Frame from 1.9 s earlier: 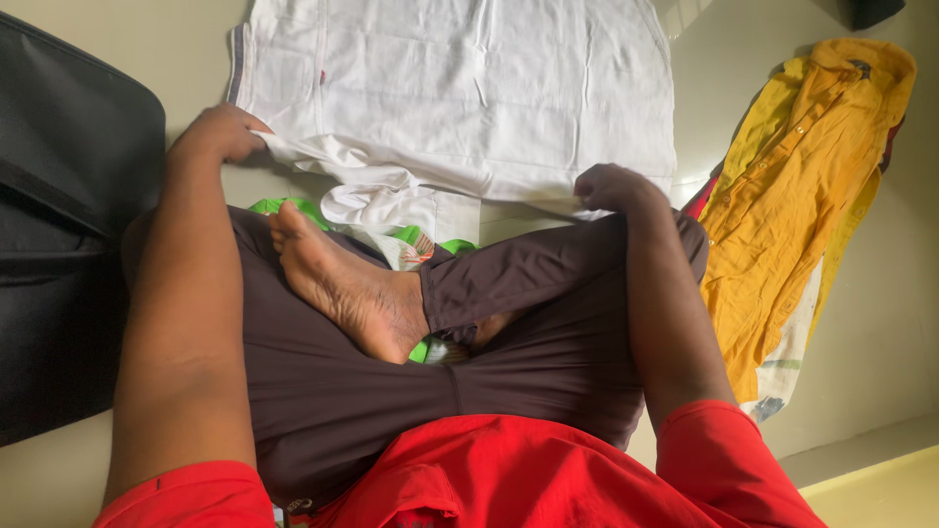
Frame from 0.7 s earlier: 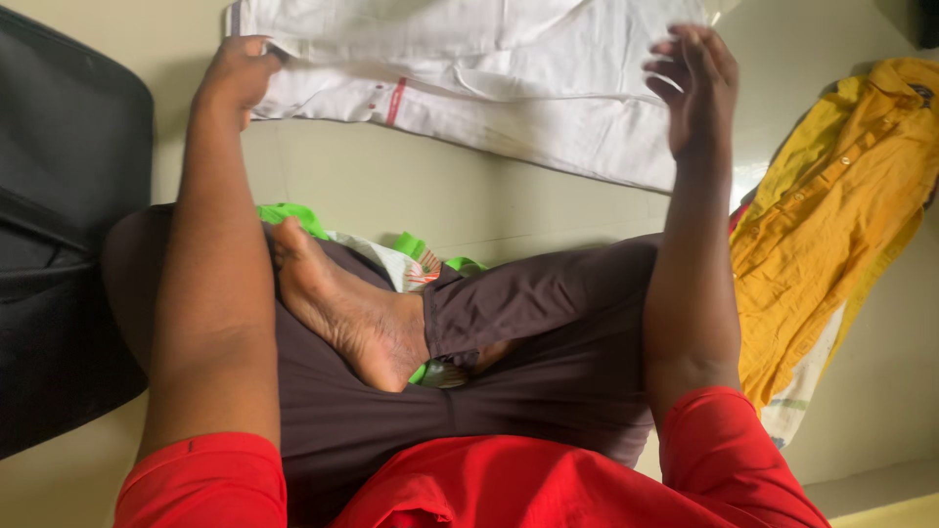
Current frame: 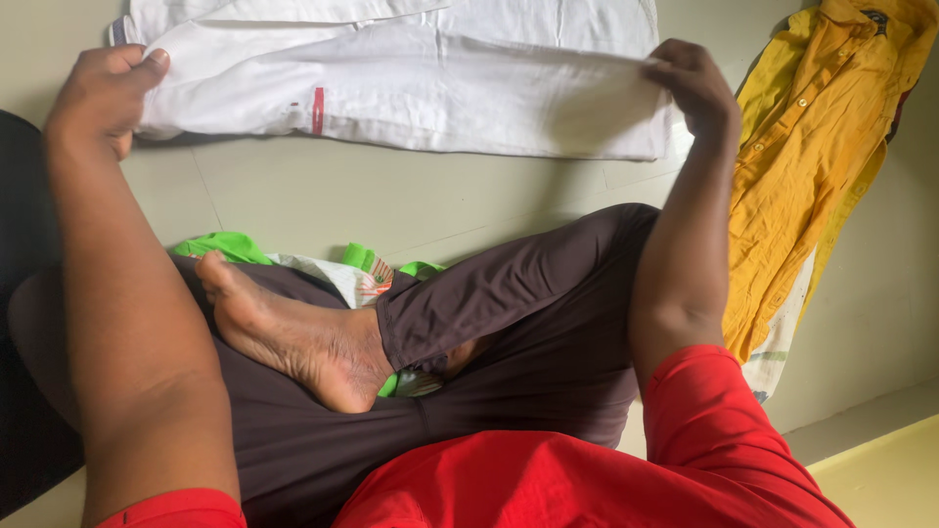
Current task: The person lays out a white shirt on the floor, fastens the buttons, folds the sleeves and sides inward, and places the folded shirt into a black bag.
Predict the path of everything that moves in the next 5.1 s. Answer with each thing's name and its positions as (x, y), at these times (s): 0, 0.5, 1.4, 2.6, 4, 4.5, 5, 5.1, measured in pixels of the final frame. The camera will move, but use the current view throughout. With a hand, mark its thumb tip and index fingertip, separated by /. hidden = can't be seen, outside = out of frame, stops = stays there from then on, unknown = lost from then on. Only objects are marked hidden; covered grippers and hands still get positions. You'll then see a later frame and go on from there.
white long-sleeved shirt: (403, 70) (417, 89) (414, 95) (404, 87) (418, 54) (443, 90) (427, 96) (428, 98)
left hand: (163, 58)/(168, 79) (206, 144)/(192, 135) (245, 124)/(222, 112) (235, 85)/(225, 91) (333, 158)/(334, 87) (238, 147)/(224, 125) (225, 190)/(212, 183) (215, 195)/(203, 191)
right hand: (642, 77)/(647, 69) (640, 116)/(644, 114) (576, 143)/(575, 134) (603, 94)/(619, 85) (571, 100)/(593, 70) (497, 163)/(516, 152) stops

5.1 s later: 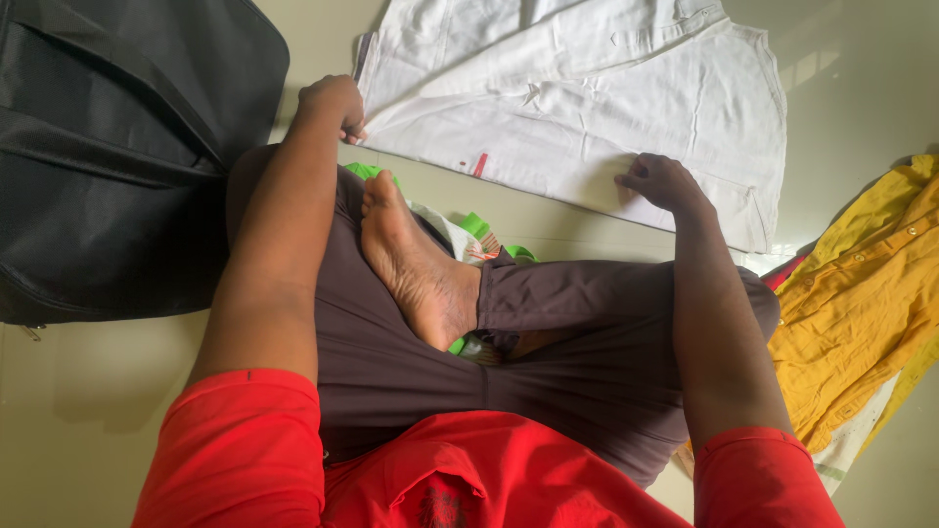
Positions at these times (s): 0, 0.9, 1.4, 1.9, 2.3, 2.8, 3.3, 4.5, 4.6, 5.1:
white long-sleeved shirt: (572, 106) (576, 98) (575, 91) (574, 99) (584, 111) (573, 80) (597, 78) (584, 107) (576, 102) (569, 100)
left hand: (359, 128)/(350, 121) (413, 115)/(389, 81) (390, 112)/(372, 93) (410, 145)/(392, 113) (444, 99)/(428, 80) (673, 43)/outside (687, 37)/(695, 29) (510, 138)/(531, 80) (486, 128)/(502, 92) (502, 141)/(499, 102)
right hand: (620, 181)/(637, 181) (805, 202)/(812, 200) (789, 189)/(808, 182) (675, 205)/(678, 214) (623, 184)/(639, 186) (576, 163)/(586, 160) (740, 60)/(723, 61) (774, 86)/(811, 29) (771, 106)/(811, 42) (723, 190)/(744, 163)

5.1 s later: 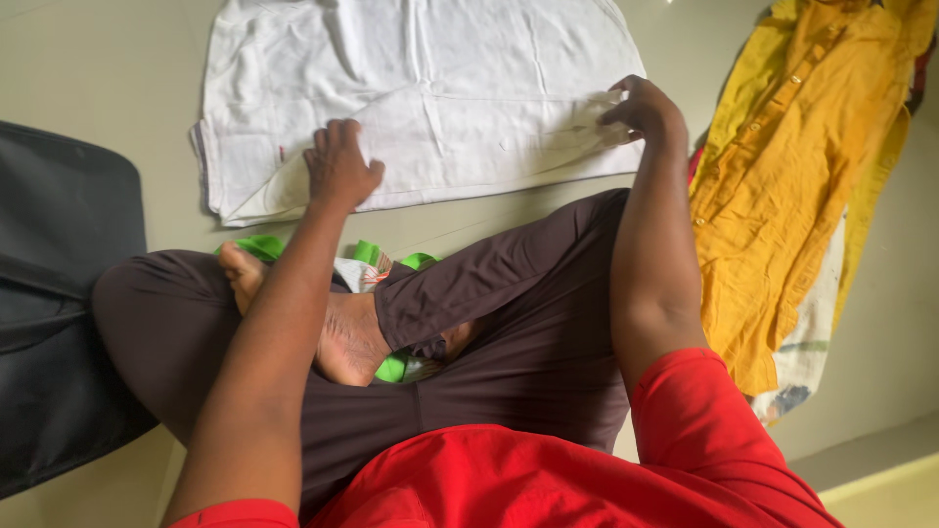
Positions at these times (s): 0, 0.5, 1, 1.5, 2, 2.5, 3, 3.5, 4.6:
left hand: (377, 164)/(356, 129) (293, 161)/(282, 138) (244, 196)/(239, 188) (271, 205)/(242, 207) (278, 205)/(236, 192) (298, 208)/(268, 193) (298, 214)/(268, 194) (316, 216)/(287, 194) (320, 208)/(296, 190)
right hand: (602, 123)/(612, 89) (607, 95)/(626, 65) (513, 151)/(524, 134) (348, 177)/(341, 129) (526, 122)/(532, 79) (565, 142)/(576, 141) (443, 283)/(389, 303) (365, 254)/(367, 257) (519, 185)/(529, 160)

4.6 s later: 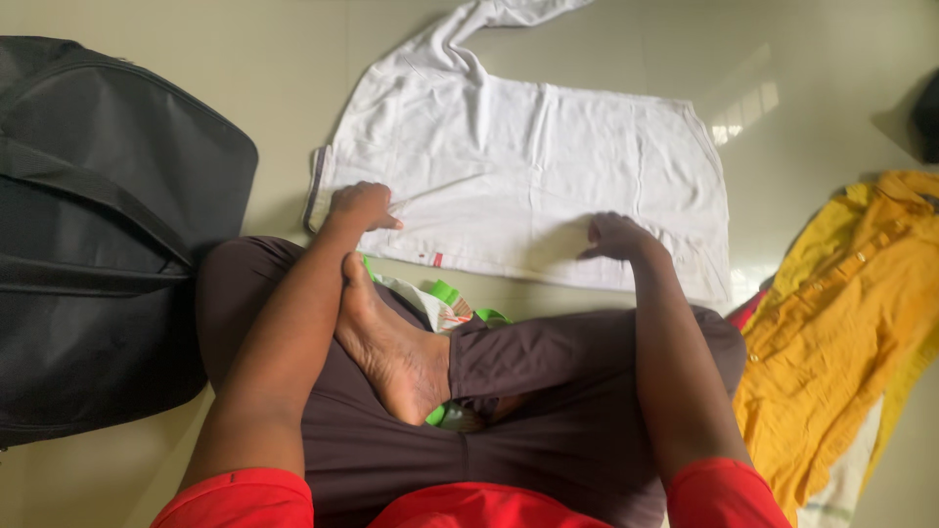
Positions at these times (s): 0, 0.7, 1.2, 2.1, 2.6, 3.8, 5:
white long-sleeved shirt: (525, 179) (525, 179) (538, 136) (511, 196) (520, 199) (519, 204) (520, 191)
left hand: (398, 228)/(382, 206) (406, 181)/(391, 162) unknown
right hand: (579, 258)/(594, 239) (711, 106)/(715, 102) (729, 63)/(723, 37) (686, 213)/(685, 205) (697, 193)/(709, 197) (610, 199)/(616, 181) (542, 168)/(550, 137)

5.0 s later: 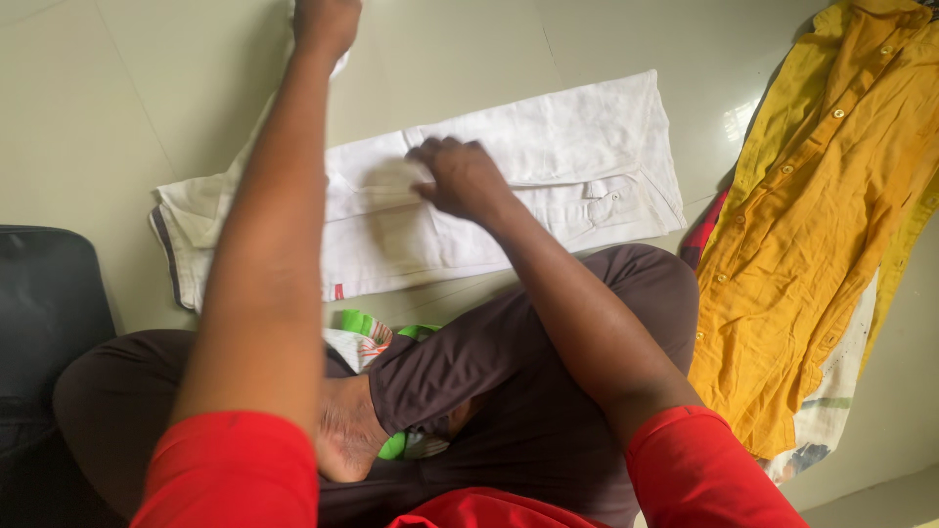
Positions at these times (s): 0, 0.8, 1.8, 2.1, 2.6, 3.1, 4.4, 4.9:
white long-sleeved shirt: (423, 202) (429, 242) (429, 207) (444, 202) (438, 206) (425, 203) (439, 205) (411, 243)
left hand: (364, 1)/outside (397, 386)/(404, 365) (229, 205)/(213, 198) (195, 200)/(210, 196) (214, 187)/(211, 188) (231, 184)/(189, 163) (247, 182)/(219, 163) (185, 262)/(180, 256)
right hand: (419, 188)/(417, 149) (433, 392)/(405, 354) (606, 149)/(623, 159) (606, 147)/(622, 139) (614, 149)/(614, 117) (600, 120)/(598, 91) (493, 225)/(484, 200) (411, 349)/(390, 320)

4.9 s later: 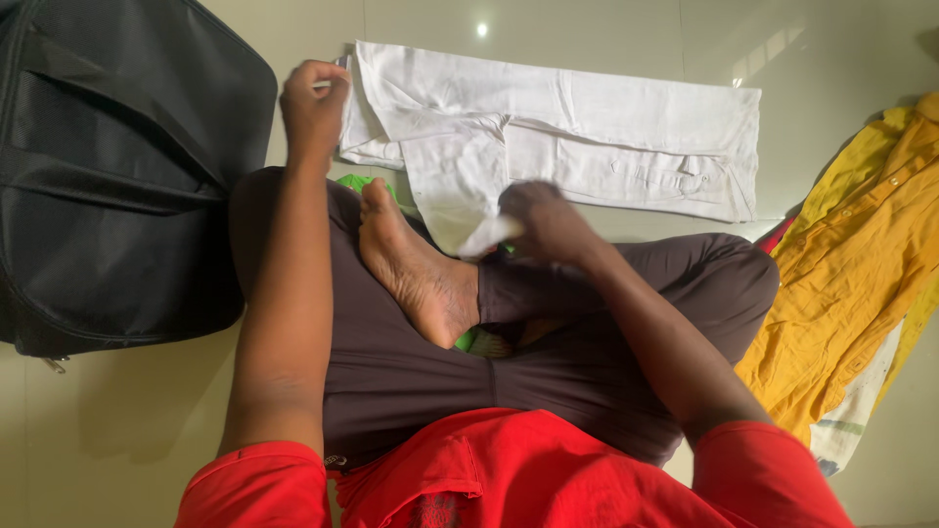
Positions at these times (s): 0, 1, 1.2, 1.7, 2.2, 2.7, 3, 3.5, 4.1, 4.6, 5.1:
white long-sleeved shirt: (550, 139) (551, 137) (552, 121) (570, 123) (553, 104) (555, 94) (549, 90) (554, 90) (541, 89) (542, 90) (554, 79)
left hand: (350, 77)/(345, 73) (433, 93)/(445, 83) (440, 107)/(443, 91) (397, 58)/(397, 37) (355, 7)/outside (488, 145)/(508, 112) (483, 103)/(486, 102) (449, 45)/(453, 34) outside outside (475, 81)/(478, 31)
right hand: (508, 241)/(500, 206) (673, 187)/(685, 164) (716, 162)/(731, 127) (788, 93)/(797, 74) (779, 86)/(785, 80) (783, 86)/(785, 84) (797, 88)/(813, 72) (782, 92)/(788, 85) (781, 68)/(783, 67) (784, 57)/(782, 61) (695, 57)/(729, 24)

